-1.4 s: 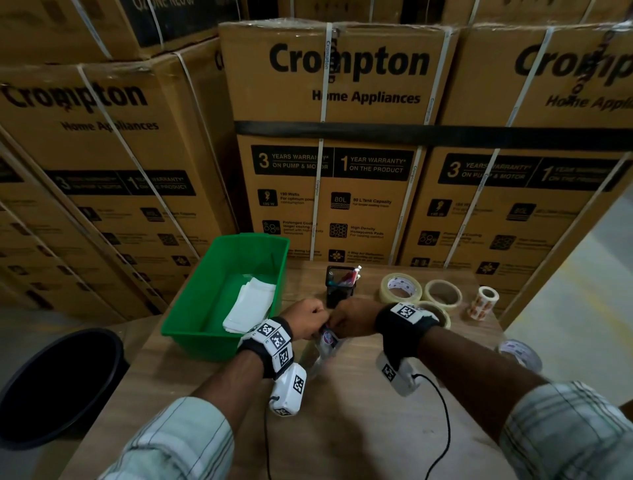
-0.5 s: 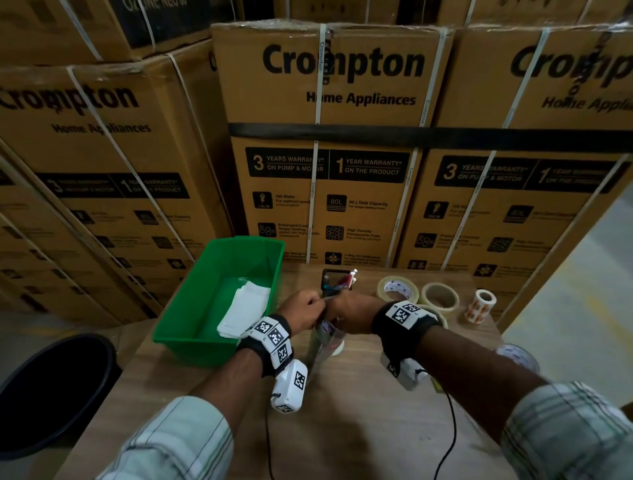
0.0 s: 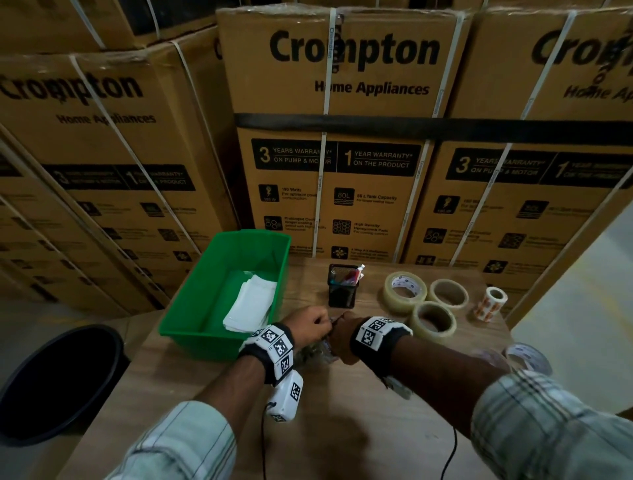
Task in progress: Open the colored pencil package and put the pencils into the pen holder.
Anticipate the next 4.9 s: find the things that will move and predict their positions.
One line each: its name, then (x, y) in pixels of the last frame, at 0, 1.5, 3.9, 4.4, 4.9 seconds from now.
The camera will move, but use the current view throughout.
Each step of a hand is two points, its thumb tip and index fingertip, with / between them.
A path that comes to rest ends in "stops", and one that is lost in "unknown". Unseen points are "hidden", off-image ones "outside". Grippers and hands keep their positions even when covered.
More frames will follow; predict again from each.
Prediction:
clear printed pencil package: (318, 353) (325, 315) (320, 381) (332, 328) (348, 336)
left hand: (330, 324)/(322, 327) (321, 296)/(314, 304) (328, 349)/(321, 354) (320, 354)/(320, 320) (340, 342)/(346, 332)
right hand: (349, 351)/(346, 347) (352, 232)/(352, 231) unknown

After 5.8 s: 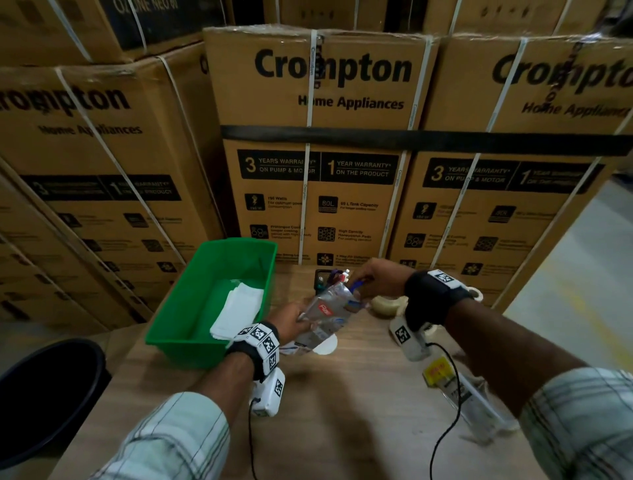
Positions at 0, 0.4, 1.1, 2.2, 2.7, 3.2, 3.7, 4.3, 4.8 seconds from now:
clear printed pencil package: (324, 318) (320, 320) (314, 321) (313, 318) (321, 306) (322, 303) (346, 313) (355, 326) (345, 312)
clear pen with blue cap: (354, 287) (360, 262) (337, 248) (328, 271) hidden hidden hidden hidden hidden
left hand: (315, 325)/(319, 322) (307, 324)/(312, 321) (302, 322)/(306, 325) (304, 320)/(307, 324) (308, 307)/(315, 306) (312, 290)/(311, 293) (335, 299)/(339, 295) (349, 308)/(352, 303) (338, 298)/(344, 292)
right hand: (358, 293)/(348, 294) (368, 257)/(366, 258) (345, 244)/(343, 243) (334, 264)/(329, 269) (350, 283)/(347, 291) (339, 308)/(337, 304) (345, 323)/(335, 329) (350, 342)/(346, 341) (355, 337)/(354, 335)

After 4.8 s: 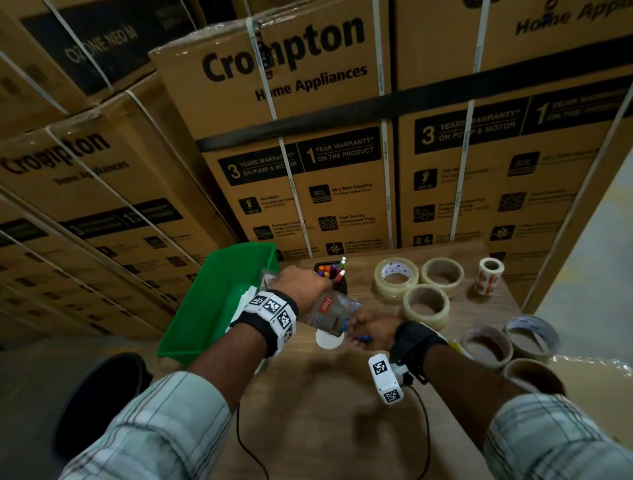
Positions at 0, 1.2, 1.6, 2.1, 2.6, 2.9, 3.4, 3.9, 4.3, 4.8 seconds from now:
clear printed pencil package: (326, 310) (313, 322) (307, 321) (312, 332) (307, 314) (297, 278) (284, 313) (304, 290) (299, 295) (290, 290)
clear pen with blue cap: (358, 336) (324, 245) (322, 259) (336, 263) stops
left hand: (316, 296)/(325, 289) (286, 326)/(291, 320) (280, 325)/(285, 322) (287, 327)/(287, 322) (288, 313)/(290, 306) (279, 300)/(272, 300) (222, 287)/(275, 279) (261, 302)/(261, 294) (267, 275)/(281, 274) (251, 266)/(265, 264)
right hand: (350, 331)/(347, 330) (317, 235)/(322, 239) (313, 253)/(318, 251) (319, 280)/(321, 284) (319, 300)/(320, 293) (325, 260)/(325, 261) (320, 316)/(305, 320) (348, 290)/(342, 276) (340, 283)/(322, 303) (329, 299)/(324, 305)

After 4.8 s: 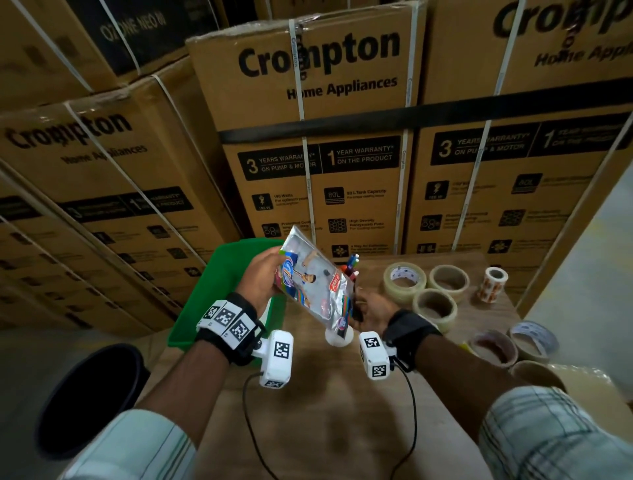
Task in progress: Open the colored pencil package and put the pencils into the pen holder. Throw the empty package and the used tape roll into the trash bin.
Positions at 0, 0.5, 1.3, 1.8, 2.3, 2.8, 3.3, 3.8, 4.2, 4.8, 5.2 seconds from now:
clear printed pencil package: (316, 283) (297, 285) (338, 342) (339, 333) (345, 311) (425, 340) (445, 328) (408, 372) (398, 389) (186, 434) outside
narrow package with yellow top: (473, 382) (473, 382) (473, 382) (473, 382) hidden hidden hidden (478, 372) (468, 379) (251, 399) (104, 430)
slim colored pen: hidden (382, 262) (338, 255) (343, 261) hidden hidden hidden hidden hidden hidden hidden
left hand: (284, 257)/(299, 255) (260, 301)/(265, 294) (300, 335)/(303, 333) (301, 323)/(305, 321) (300, 316)/(303, 314) (368, 338)/(363, 330) (447, 350)/(450, 348) (403, 399)/(405, 388) (392, 417)/(395, 408) (171, 473)/(174, 471) outside
right hand: (350, 296)/(346, 300) (389, 269)/(387, 262) (344, 252)/(336, 247) (346, 264)/(348, 272) (374, 308)/(385, 311) (459, 364)/(455, 357) (483, 368)/(481, 359) (500, 390)/(492, 380) (497, 394)/(486, 372) (270, 401)/(268, 397) (112, 434)/(112, 431)

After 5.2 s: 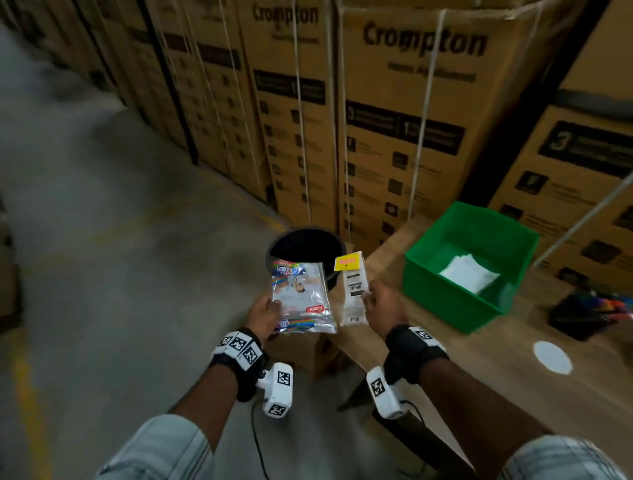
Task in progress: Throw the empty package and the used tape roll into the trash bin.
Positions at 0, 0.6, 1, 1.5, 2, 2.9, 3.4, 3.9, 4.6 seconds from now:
clear printed pencil package: (302, 297) (289, 255) (304, 261) hidden hidden hidden hidden hidden hidden
narrow package with yellow top: (353, 288) (322, 244) hidden hidden hidden hidden hidden hidden hidden
used tape roll with pinkish core: outside outside outside outside outside outside outside outside (413, 319)
used tape roll with brown core: outside outside outside outside outside outside outside outside (449, 342)
left hand: (278, 304)/(286, 304) (277, 255)/(280, 258) (283, 259)/(276, 256) (307, 263)/(311, 263) (468, 354)/(465, 356) outside outside outside (409, 328)/(409, 317)
right hand: (365, 296)/(362, 293) (330, 255)/(333, 254) (326, 258)/(327, 258) (334, 264)/(332, 265) (518, 382)/(519, 380) outside outside outside (477, 360)/(454, 330)

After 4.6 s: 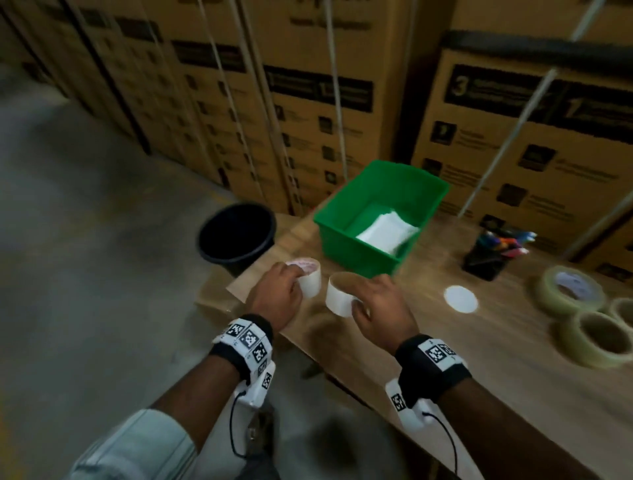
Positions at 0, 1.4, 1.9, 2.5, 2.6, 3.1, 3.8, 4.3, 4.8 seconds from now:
used tape roll with pinkish core: (305, 276) (215, 220) hidden hidden hidden hidden hidden hidden hidden
used tape roll with white printed core: outside outside outside outside outside outside (461, 298) (264, 233) (228, 232)
left hand: (298, 285)/(304, 275) (248, 215)/(256, 215) (456, 271)/(464, 266) outside outside outside (439, 294)/(441, 293) (218, 237)/(227, 239) (195, 224)/(198, 232)
right hand: (359, 307)/(340, 282) (277, 219)/(271, 217) (488, 303)/(480, 290) outside outside outside (473, 325)/(473, 322) (251, 248)/(255, 245) (224, 227)/(223, 226)

